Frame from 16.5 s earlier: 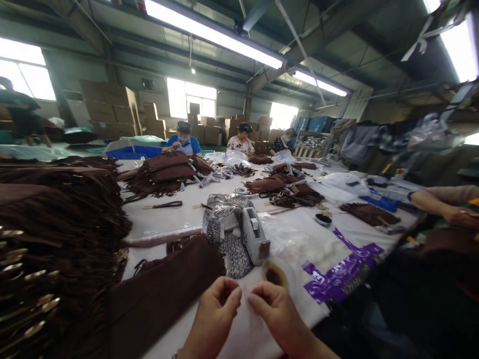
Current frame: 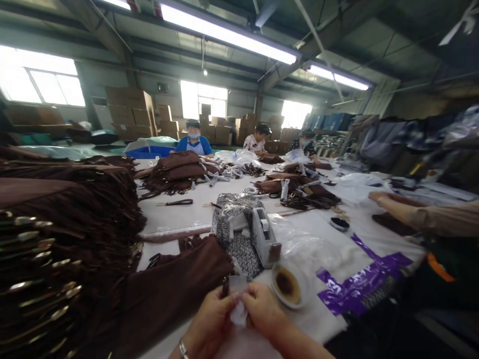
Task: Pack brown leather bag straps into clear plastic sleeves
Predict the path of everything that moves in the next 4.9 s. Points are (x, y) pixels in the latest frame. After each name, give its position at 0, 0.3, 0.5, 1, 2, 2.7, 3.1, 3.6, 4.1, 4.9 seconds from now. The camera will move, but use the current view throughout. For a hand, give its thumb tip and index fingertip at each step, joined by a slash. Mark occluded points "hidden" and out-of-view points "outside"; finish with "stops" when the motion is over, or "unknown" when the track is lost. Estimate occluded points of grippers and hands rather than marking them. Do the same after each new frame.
small clear plastic sleeve: (238, 299) (238, 294) (239, 295) (240, 296) (239, 302) (237, 301) (236, 300) (255, 326) (252, 326) (240, 312)
brown leather pull strap with metal tip: (225, 287) (225, 284) (225, 285) (223, 287) (227, 286) (225, 287) (227, 300) (233, 297) (235, 296) (235, 301)
left hand: (245, 295)/(243, 292) (240, 288)/(235, 292) (241, 287)/(234, 293) (235, 286)/(233, 293) (239, 290)/(233, 298) (235, 290)/(231, 297) (231, 283)/(233, 294) (231, 283)/(233, 285) (235, 285)/(236, 287) (227, 278)/(235, 294)
right hand: (241, 297)/(240, 305) (283, 285)/(282, 286) (286, 282)/(287, 285) (239, 284)/(245, 295) (302, 271)/(309, 288) (266, 278)/(283, 298) (242, 299)/(238, 305) (250, 311)/(263, 320) (244, 313)/(255, 323) (236, 284)/(245, 303)

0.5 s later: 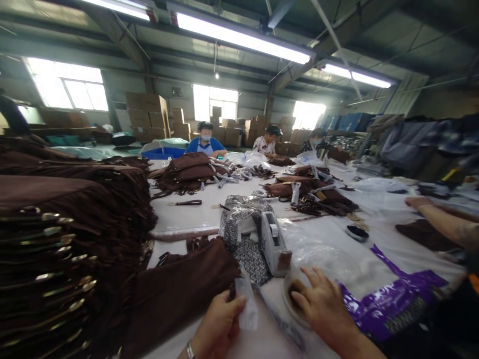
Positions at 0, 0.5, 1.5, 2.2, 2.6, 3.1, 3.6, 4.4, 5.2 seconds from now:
small clear plastic sleeve: (246, 304) (247, 306) (246, 312) (244, 311) (243, 309) (263, 341) (260, 341) (247, 324) (247, 321)
brown leather pull strap with metal tip: (232, 292) (230, 295) (234, 293) (232, 294) (234, 309) (240, 306) (242, 306) (242, 311) (241, 315)
left hand: (249, 296)/(241, 302) (243, 295)/(240, 302) (247, 300)/(240, 307) (242, 299)/(238, 306) (238, 291)/(240, 303) (238, 291)/(240, 294) (242, 294)/(243, 295) (234, 285)/(242, 303) (243, 300)/(239, 313)
right hand: (297, 295)/(298, 299) (246, 293)/(252, 306) (315, 285)/(324, 304) (275, 289)/(294, 313) (250, 310)/(246, 316) (258, 324)/(272, 335) (252, 325)/(263, 337) (243, 293)/(253, 314) (242, 290)/(246, 308)

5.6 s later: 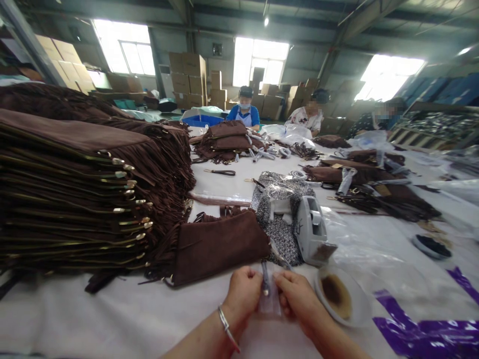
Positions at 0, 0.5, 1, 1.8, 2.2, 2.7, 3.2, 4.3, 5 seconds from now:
small clear plastic sleeve: (269, 292) (265, 286) (266, 279) (262, 274) (257, 274) (260, 283) hidden (259, 275) (259, 275)
piece of clear adhesive tape: hidden hidden hidden hidden hidden hidden hidden (330, 237) (327, 253)
left hand: (264, 274)/(261, 283) (260, 267)/(259, 276) (266, 258)/(273, 275) (265, 268)/(265, 281) (259, 274)/(261, 287) (261, 287)/(264, 289) (266, 287)/(265, 299) (261, 274)/(263, 286) (260, 275)/(263, 288)
right hand: (273, 275)/(279, 288) (268, 270)/(275, 279) (269, 267)/(269, 269) (272, 271)/(265, 273) (264, 266)/(263, 270) (265, 276)/(263, 285) (263, 282)/(267, 287) (332, 227)/(328, 235) (333, 256)/(334, 263)

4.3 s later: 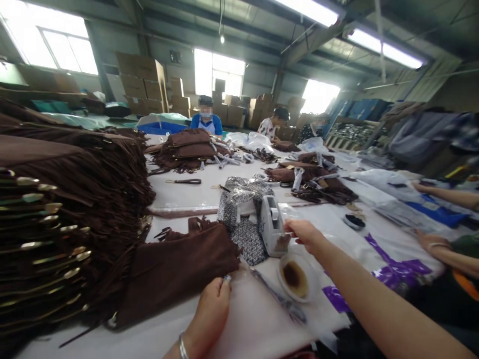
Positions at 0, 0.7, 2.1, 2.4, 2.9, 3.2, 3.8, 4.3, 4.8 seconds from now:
small clear plastic sleeve: (227, 281) (227, 281) (233, 290) (232, 289) (232, 289) (232, 288) (232, 288) (230, 294) (228, 295)
piece of clear adhesive tape: (285, 229) (283, 245) (236, 290) (232, 288) hidden hidden hidden hidden hidden
left hand: (228, 280)/(231, 292) (228, 281)/(231, 294) (230, 292)/(233, 304) (231, 294)/(234, 305) (230, 302)/(235, 307) (231, 294)/(234, 304) (233, 289)/(235, 306) (229, 291)/(233, 305) (233, 299)/(238, 325)
right hand: (285, 220)/(284, 228) (288, 246)/(289, 251) (243, 290)/(246, 301) (236, 287)/(243, 301) (235, 288)/(243, 296) (237, 289)/(242, 302) (238, 291)/(237, 299) (238, 289)/(239, 301) (225, 290)/(230, 304)

